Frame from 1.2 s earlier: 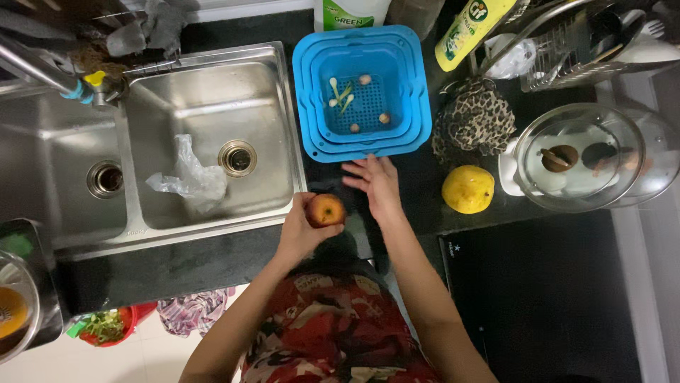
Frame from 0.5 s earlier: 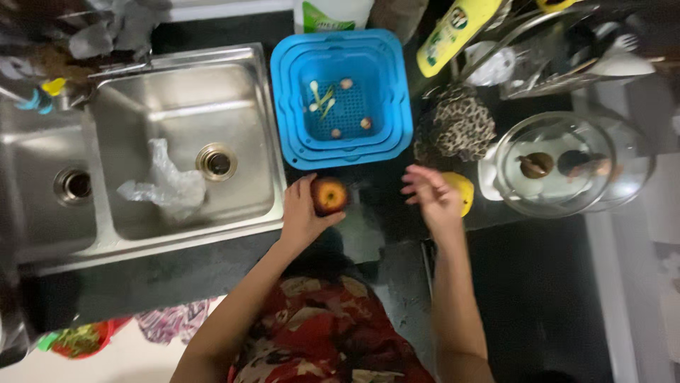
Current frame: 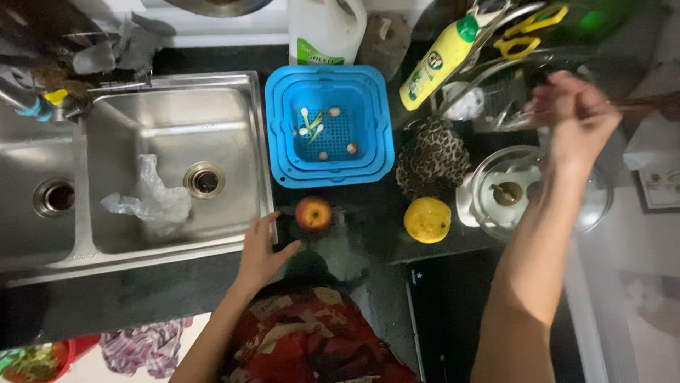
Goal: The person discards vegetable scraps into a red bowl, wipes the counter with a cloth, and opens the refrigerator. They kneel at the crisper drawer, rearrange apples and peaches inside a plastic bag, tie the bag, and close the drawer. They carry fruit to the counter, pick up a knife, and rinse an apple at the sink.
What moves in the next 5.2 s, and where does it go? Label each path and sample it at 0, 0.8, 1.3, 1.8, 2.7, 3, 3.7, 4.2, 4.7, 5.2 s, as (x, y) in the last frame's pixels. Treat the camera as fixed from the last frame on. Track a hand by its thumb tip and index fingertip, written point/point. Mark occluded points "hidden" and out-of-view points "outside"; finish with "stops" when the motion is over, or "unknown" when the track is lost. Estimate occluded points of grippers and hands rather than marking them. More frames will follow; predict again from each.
red-yellow apple: (313, 214) (313, 214) (313, 214) (310, 197) (160, 247) (107, 272) (77, 302) (134, 307) (161, 308) (178, 298)
clear plastic bag: (154, 199) (154, 199) (154, 199) (154, 199) (154, 199) (154, 199) (109, 163) (197, 231) (215, 262) (240, 229)
large green-handled knife: hidden hidden hidden hidden (324, 172) (206, 179) (153, 162) (226, 231) (222, 237) (267, 187)
left hand: (297, 245)/(276, 213) (286, 236)/(272, 220) (292, 230)/(282, 217) (319, 221)/(299, 189) (220, 248)/(186, 225) (181, 265)/(158, 250) (174, 283)/(126, 278) (150, 310)/(180, 267) (164, 298)/(197, 263) (179, 290)/(209, 263)
right hand: (560, 83)/(552, 80) outside unknown

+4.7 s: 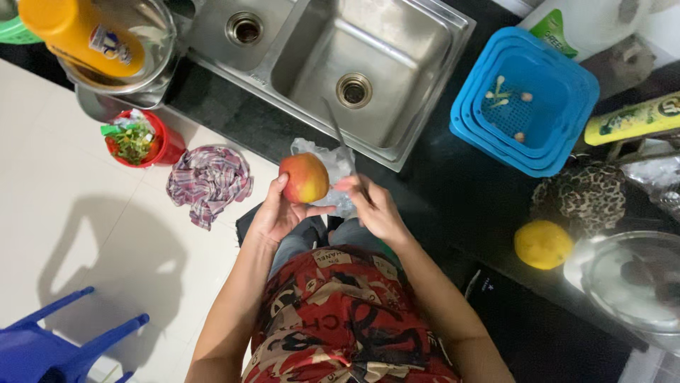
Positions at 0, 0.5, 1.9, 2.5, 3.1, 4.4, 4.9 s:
red-yellow apple: (304, 178) (306, 181) (328, 169) (335, 172) (322, 175) (329, 164) (340, 143)
clear plastic bag: (329, 176) (354, 164) (374, 163) stops
large green-handled knife: (347, 160) (398, 146) (372, 166) (337, 200) (354, 193) (477, 198) (477, 198)
left hand: (284, 173)/(313, 165) (289, 176)/(313, 172) (347, 196)/(324, 146) (333, 202)/(325, 149) (335, 202)/(319, 146) (343, 187)/(321, 145) (352, 155)/(337, 124)
right hand: (353, 188)/(344, 182) (389, 159)/(386, 151) (377, 205)/(379, 170) (340, 228)/(353, 171) (358, 217)/(378, 171) unknown

